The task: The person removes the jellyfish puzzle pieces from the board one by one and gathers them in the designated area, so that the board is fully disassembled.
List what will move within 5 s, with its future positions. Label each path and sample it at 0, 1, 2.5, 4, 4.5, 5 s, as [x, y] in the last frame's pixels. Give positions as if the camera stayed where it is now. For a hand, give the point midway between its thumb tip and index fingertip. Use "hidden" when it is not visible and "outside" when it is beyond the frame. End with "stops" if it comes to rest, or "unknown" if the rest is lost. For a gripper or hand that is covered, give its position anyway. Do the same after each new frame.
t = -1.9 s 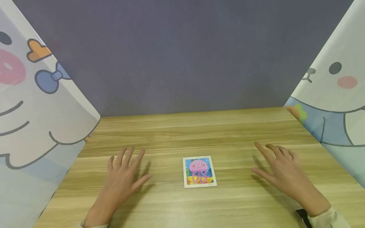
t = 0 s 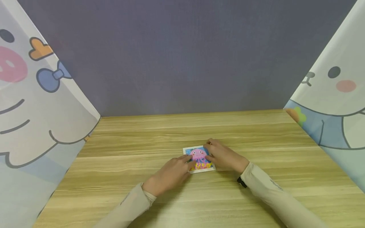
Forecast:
blue corner puzzle piece with pink cheek: [204, 151] [205, 150] [212, 140] [234, 137] [236, 141] [237, 142]
right hand: [204, 156] [204, 154] [213, 141] [238, 137] [240, 140] [240, 141]

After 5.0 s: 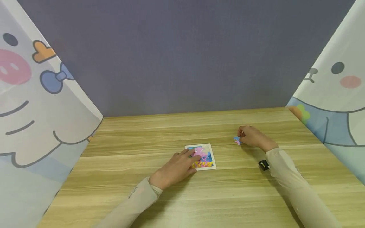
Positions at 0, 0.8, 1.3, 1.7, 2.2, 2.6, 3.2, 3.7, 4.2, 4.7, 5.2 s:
pink puzzle piece with jellyfish eyes: [199, 149] [199, 149] [199, 149] [199, 149] [199, 149] [197, 150] [198, 150] [198, 149] [198, 147] [201, 143] [210, 139]
right hand: [242, 139] [237, 136] [222, 138] [212, 140] [200, 147] [199, 151] [199, 151] [200, 150] [201, 146] [204, 141] [213, 138]

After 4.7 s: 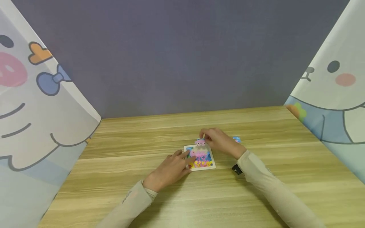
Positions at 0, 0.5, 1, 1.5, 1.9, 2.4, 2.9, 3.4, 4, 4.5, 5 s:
pink puzzle piece with jellyfish eyes: [200, 142] [209, 138] [220, 133] [224, 133] [226, 136] [226, 138] [224, 140] stops
right hand: [203, 141] [212, 138] [224, 133] [228, 133] [230, 136] [231, 139] [228, 140] [229, 141] [220, 139] [200, 139] [191, 148]

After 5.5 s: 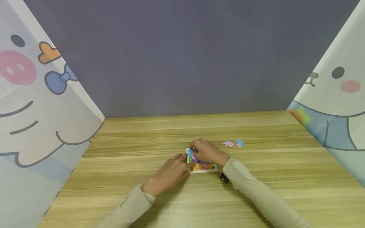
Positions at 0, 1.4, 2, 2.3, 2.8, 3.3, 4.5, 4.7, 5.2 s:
light blue corner puzzle piece: [192, 153] [191, 152] [192, 149] [195, 149] [199, 149] [204, 147] [215, 144] stops
right hand: [191, 154] [191, 153] [191, 149] [194, 149] [199, 150] [204, 149] [217, 146] stops

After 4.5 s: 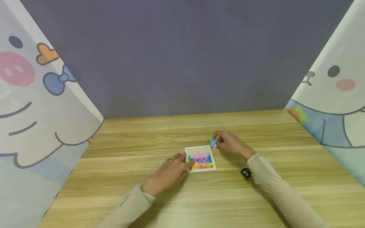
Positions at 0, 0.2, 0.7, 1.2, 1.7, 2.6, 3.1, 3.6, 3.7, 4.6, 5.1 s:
left hand: [191, 170] [191, 171] [191, 170] [191, 171] [191, 170] [191, 171] [191, 172] [198, 179] stops
right hand: [216, 145] [216, 144] [216, 144] [217, 144] [214, 145] [206, 157] [205, 162] [203, 162] [203, 162] [204, 157] [205, 155]

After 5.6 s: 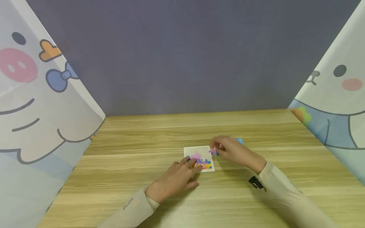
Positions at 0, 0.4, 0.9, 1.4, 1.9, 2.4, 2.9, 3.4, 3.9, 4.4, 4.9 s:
pink and dark blue puzzle piece: [214, 152] [224, 151] [236, 147] [241, 151] stops
right hand: [214, 152] [225, 151] [238, 146] [243, 150] [243, 154] [242, 155] [242, 155] [230, 150] [209, 149] [198, 158] [198, 159]

